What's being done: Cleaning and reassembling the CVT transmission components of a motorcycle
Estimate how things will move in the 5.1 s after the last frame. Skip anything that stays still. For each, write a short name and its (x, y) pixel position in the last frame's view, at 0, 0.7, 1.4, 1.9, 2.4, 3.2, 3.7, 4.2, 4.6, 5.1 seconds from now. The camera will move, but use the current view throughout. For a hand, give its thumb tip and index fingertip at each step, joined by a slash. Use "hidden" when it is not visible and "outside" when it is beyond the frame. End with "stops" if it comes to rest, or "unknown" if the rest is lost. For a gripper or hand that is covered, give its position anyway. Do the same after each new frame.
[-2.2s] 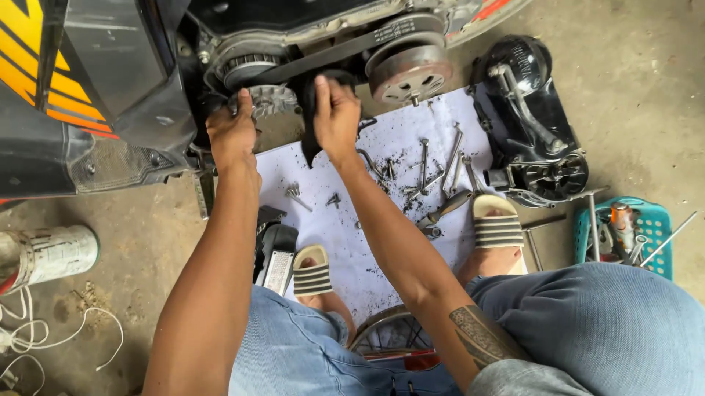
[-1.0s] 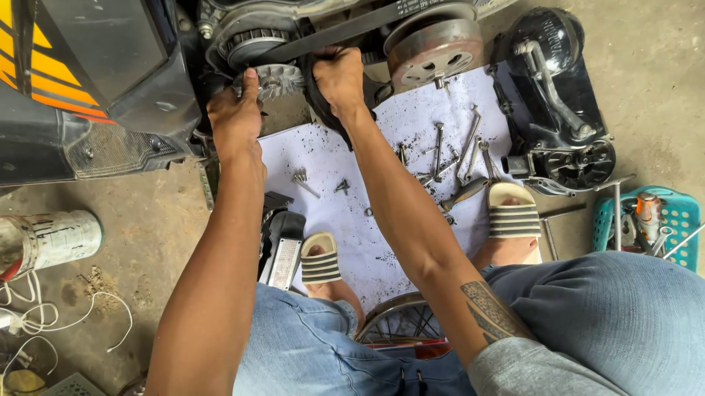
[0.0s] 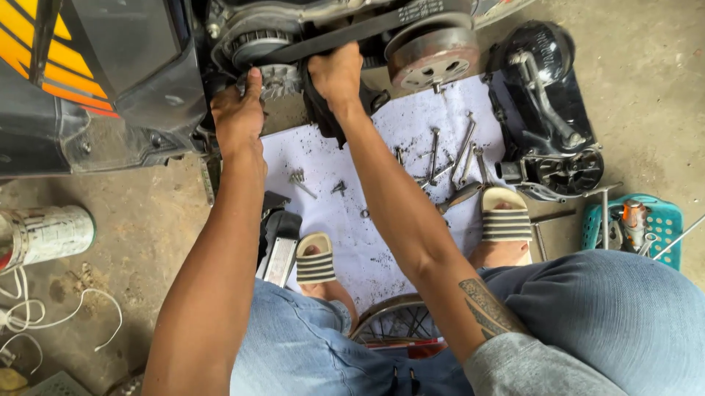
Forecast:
black cloth rag: (318, 108) (323, 110) (329, 105) (327, 106) (326, 110) (341, 113) (336, 130) (324, 123) stops
finned silver variator pulley: (275, 81) (277, 83) (277, 76) (277, 76) (277, 76) (268, 121) (271, 105) (264, 99) (242, 100) (260, 92)
left hand: (252, 73)/(242, 103) (251, 73)/(247, 103) (390, 245)/(389, 247) (418, 349)/(418, 341) (428, 346)/(436, 338) (287, 124)/(257, 96) (261, 79)/(257, 95) (235, 76)/(246, 100) (258, 71)/(214, 92) (251, 66)/(244, 83)
right hand: (318, 71)/(320, 59) (323, 71)/(317, 56) (328, 58)/(319, 50) (327, 67)/(323, 61) (341, 78)/(335, 76) (342, 82)/(346, 82) (326, 77)/(325, 77) (312, 73)/(312, 76) (311, 74)/(313, 86) (316, 77)/(313, 83)

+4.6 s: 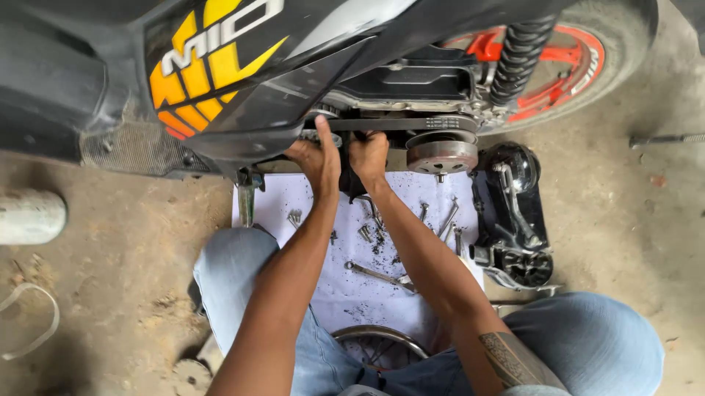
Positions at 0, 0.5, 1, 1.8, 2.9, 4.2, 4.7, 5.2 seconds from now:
black cloth rag: (349, 176) (352, 174) (351, 161) (376, 195) (377, 184) (377, 184) (381, 175) (333, 137)
finned silver variator pulley: (317, 136) (322, 134) (326, 132) (318, 141) (320, 136) (345, 134) (341, 133) (317, 122)
rusty round clutch bell: (442, 157) (442, 157) (442, 157) (442, 157) (452, 151) (413, 136) stops
black drive belt: (386, 124) (386, 124) (386, 124) (386, 124) (393, 121) (360, 111) stops
left hand: (325, 119)/(279, 123) (324, 114)/(303, 123) (317, 117)/(305, 131) (326, 123)/(281, 126) (339, 128)/(295, 126) (372, 146)/(352, 143) (307, 132)/(341, 148) (294, 125)/(302, 136)
right hand: (354, 131)/(352, 140) (358, 134)/(352, 138) (362, 130)/(354, 138) (384, 169)/(382, 172) (428, 141)/(481, 142) (548, 147)/(538, 162) (383, 213)/(403, 188) (371, 114)/(371, 112)

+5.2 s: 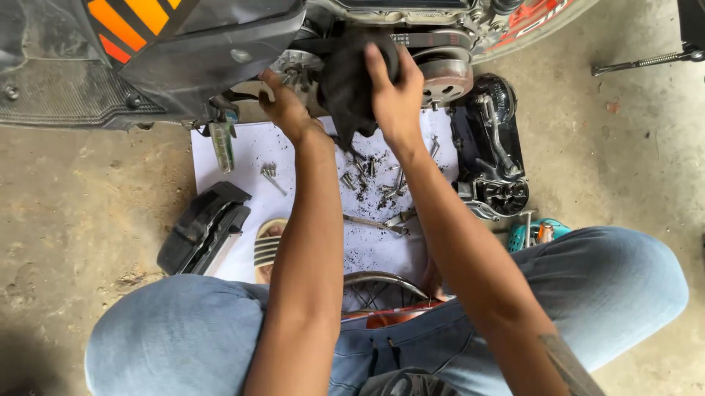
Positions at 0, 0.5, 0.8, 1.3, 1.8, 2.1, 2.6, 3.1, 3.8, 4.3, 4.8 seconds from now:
black cloth rag: (350, 86) (332, 121) (334, 132) (318, 87) (335, 114) (335, 120) (333, 120) (333, 124) (342, 130) (337, 72) (343, 134)
finned silver variator pulley: (295, 68) (295, 81) (295, 82) (293, 83) (293, 89) (288, 89) (285, 83) (285, 75) hidden hidden hidden
left hand: (262, 72)/(269, 88) (275, 70)/(291, 72) (273, 80)/(281, 80) (276, 78)/(288, 77) (266, 69)/(287, 74) (271, 76)/(285, 74) (267, 76)/(283, 75) (263, 68)/(281, 71) (274, 72)/(286, 68) (265, 65)/(279, 60) (263, 60)/(280, 57)
right hand: (372, 55)/(368, 53) (305, 58)/(313, 44) (311, 62)/(328, 51) (317, 62)/(313, 43) (332, 54)/(327, 48) (331, 14)/(343, 37) (339, 41)/(341, 37) (323, 55)/(316, 51) (302, 71)/(317, 80) (270, 36)/(282, 44) (271, 59)/(289, 65)

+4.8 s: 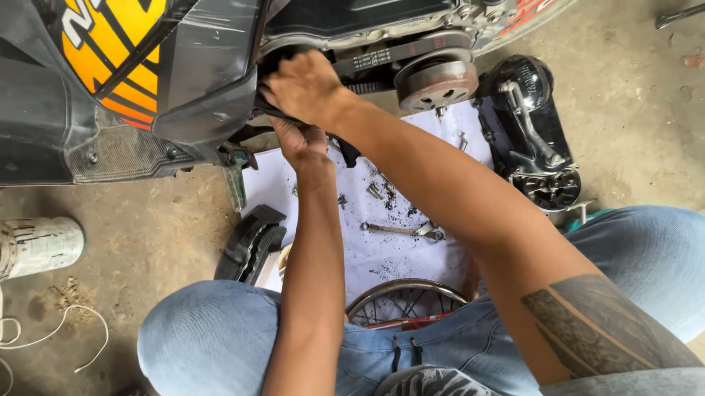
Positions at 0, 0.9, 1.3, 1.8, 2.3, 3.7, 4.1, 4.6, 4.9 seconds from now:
black cloth rag: (346, 148) (357, 115) (297, 88) (310, 83) (358, 101) (351, 97) (350, 95) (309, 84) (345, 105)
left hand: (267, 94)/(288, 86) (262, 101)/(275, 95) (274, 101)/(288, 100) (279, 98)/(291, 100) (285, 98)/(288, 99) (292, 105)/(287, 99) (288, 103)/(283, 98) (284, 97)/(282, 97) (279, 96)/(271, 93)
right hand: (280, 90)/(297, 92) (277, 77)/(287, 79) (307, 72)/(314, 71) (318, 73)/(321, 68) (298, 80)/(299, 77) (294, 80)/(295, 75) (296, 79)/(296, 75) (315, 79)/(320, 73) (360, 91)/(360, 92)

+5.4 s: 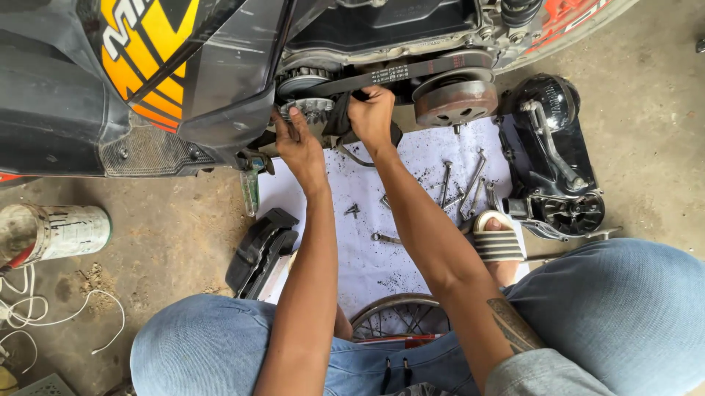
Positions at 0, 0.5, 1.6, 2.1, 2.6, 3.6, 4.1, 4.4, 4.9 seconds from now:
black cloth rag: (343, 119) (342, 123) (354, 126) (368, 126) (367, 121) (308, 107) (332, 122) (337, 135) (306, 117)
finned silver variator pulley: (307, 110) (306, 112) hidden hidden hidden hidden hidden hidden (287, 130)
left hand: (293, 106)/(274, 107) (297, 104)/(280, 110) (321, 120)/(303, 107) (320, 123)/(306, 116) (290, 120)/(293, 109) (318, 138)/(301, 125) (314, 143)/(302, 131) (312, 143)/(291, 121) (315, 134)/(289, 119)
right hand: (350, 91)/(347, 98) (346, 99)/(347, 98) (291, 125)/(311, 123) (307, 107)/(329, 86) (327, 86)/(333, 87) (319, 100)/(328, 99) (328, 114)/(338, 88) (318, 115)/(321, 86) (315, 114)/(315, 101)

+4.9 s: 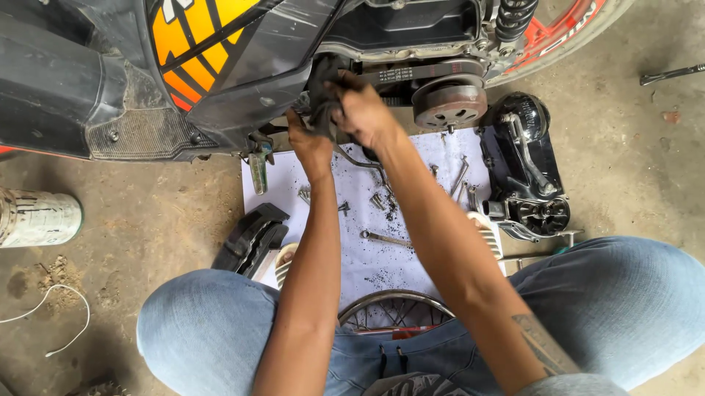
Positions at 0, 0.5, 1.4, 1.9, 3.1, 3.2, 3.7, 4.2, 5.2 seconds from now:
black cloth rag: (324, 93) (318, 95) (359, 116) (332, 114) (388, 117) (405, 131) (391, 130) (397, 123) hidden
finned silver variator pulley: (303, 107) (308, 112) hidden hidden (330, 98) (323, 99) (323, 99) (324, 99) (347, 97)
left hand: (324, 117)/(300, 101) (315, 125)/(303, 106) (314, 126)/(278, 103) (331, 129)/(298, 105) (334, 109)/(326, 67) (365, 98)/(354, 69) (357, 107)/(348, 107) (335, 90)/(312, 95) (321, 98)/(304, 97)
right hand: (334, 90)/(332, 81) (325, 71)/(323, 46) (304, 103)/(310, 102) (289, 128)/(288, 113) (405, 96)/(410, 96) (394, 101)/(396, 101) (405, 83)/(400, 80) (337, 81)/(340, 74) (373, 106)/(357, 91)

